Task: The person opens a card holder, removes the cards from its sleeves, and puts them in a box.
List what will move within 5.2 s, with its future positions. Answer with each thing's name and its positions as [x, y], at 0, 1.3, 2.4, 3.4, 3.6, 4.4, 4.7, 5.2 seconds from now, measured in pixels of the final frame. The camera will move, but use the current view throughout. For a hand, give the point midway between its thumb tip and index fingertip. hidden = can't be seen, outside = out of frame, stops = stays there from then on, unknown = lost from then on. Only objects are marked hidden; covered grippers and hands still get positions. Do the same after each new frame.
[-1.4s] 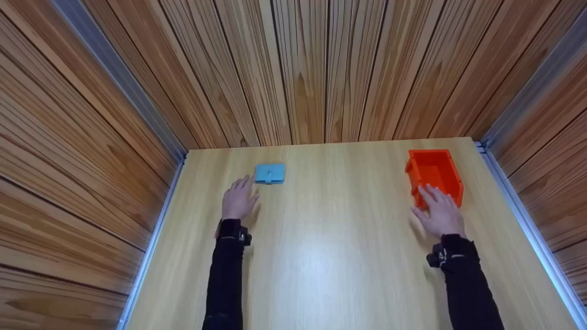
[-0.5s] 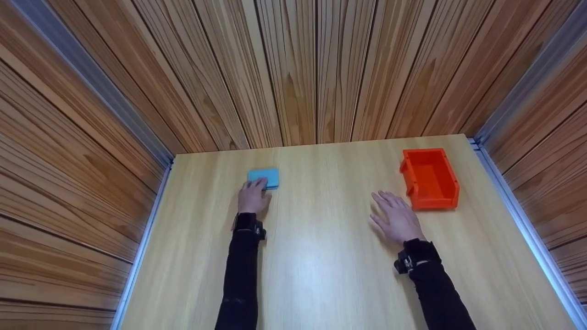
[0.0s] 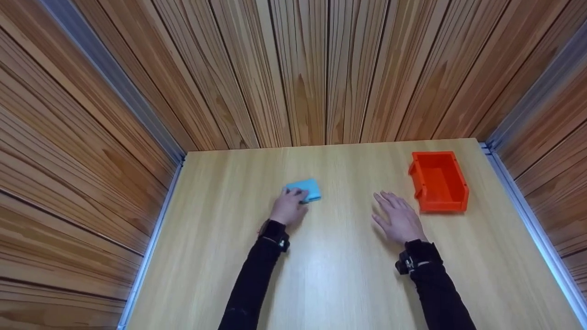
light blue card holder: [304, 191] [352, 224] [349, 224] [350, 224] [349, 224] [352, 221] stops
left hand: [312, 199] [358, 237] [350, 239] [351, 238] [350, 237] [352, 219] [358, 216] [359, 221]
right hand: [378, 205] [361, 219] [359, 223] [361, 223] [361, 224] [364, 222] stops

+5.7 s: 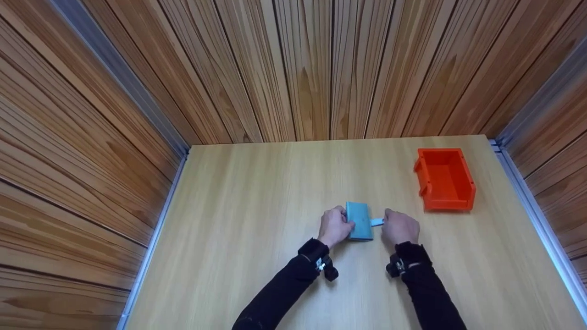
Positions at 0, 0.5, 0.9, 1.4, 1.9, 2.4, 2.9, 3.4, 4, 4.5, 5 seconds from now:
light blue card holder: [359, 221] [358, 221] [355, 221] [355, 221] [355, 221] [354, 220] [354, 220] [352, 221] [349, 222] [345, 222] [342, 222]
left hand: [355, 221] [353, 221] [349, 221] [351, 217] [369, 222] [368, 222] [362, 220] [352, 217] [341, 222] [328, 223] [321, 222]

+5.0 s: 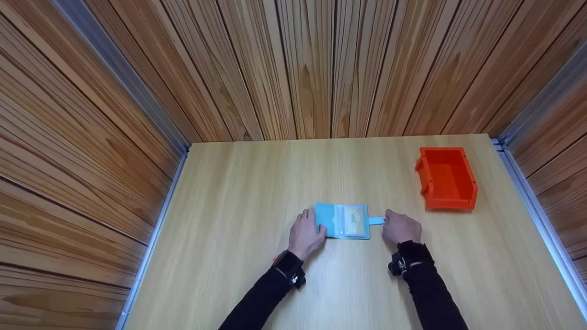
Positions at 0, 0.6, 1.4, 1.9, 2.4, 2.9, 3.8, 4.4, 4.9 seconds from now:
left hand: [322, 220] [322, 220] [322, 220] [322, 219] [333, 222] [347, 220] stops
right hand: [392, 224] [391, 223] [366, 216] [365, 222] stops

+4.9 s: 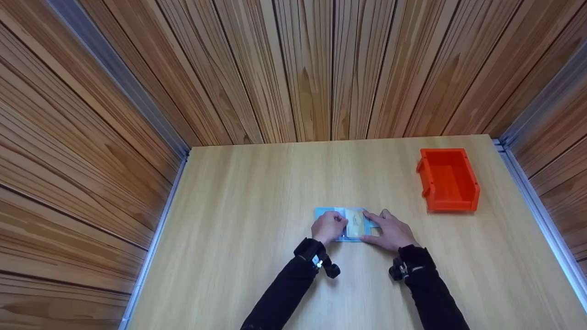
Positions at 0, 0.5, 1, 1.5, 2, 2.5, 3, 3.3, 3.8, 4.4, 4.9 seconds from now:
yellow card: [355, 224] [354, 224] [349, 223] [344, 223] [337, 224] [331, 223] [330, 222] [334, 220] [344, 217] [346, 220] [375, 197]
left hand: [350, 224] [349, 224] [345, 224] [339, 223] [332, 224] [325, 223] [325, 222] [328, 219] [338, 217] [340, 218] [331, 221]
right hand: [366, 226] [367, 225] [366, 226] [367, 225] [367, 226] [367, 226] [367, 226] [367, 223] [361, 220] [361, 223] [389, 200]

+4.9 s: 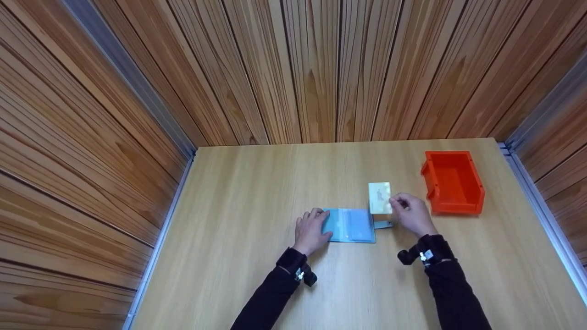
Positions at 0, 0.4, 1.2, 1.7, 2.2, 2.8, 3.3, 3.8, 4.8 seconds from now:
yellow card: [380, 198] [410, 183] [467, 177] [461, 187] [456, 193] [452, 193] stops
right hand: [394, 202] [424, 189] [482, 184] [474, 194] [465, 196] [459, 201] [458, 202] [459, 183] [367, 223]

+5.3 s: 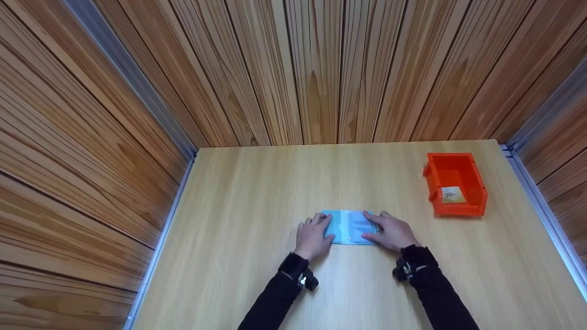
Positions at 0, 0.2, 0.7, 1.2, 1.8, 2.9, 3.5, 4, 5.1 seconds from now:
left hand: [337, 225] [337, 225] [337, 225] [336, 224] [328, 215] [337, 225] [337, 225] [342, 223] [354, 229]
right hand: [368, 226] [368, 226] [367, 225] [373, 217] [355, 212] [372, 216] [372, 227] stops

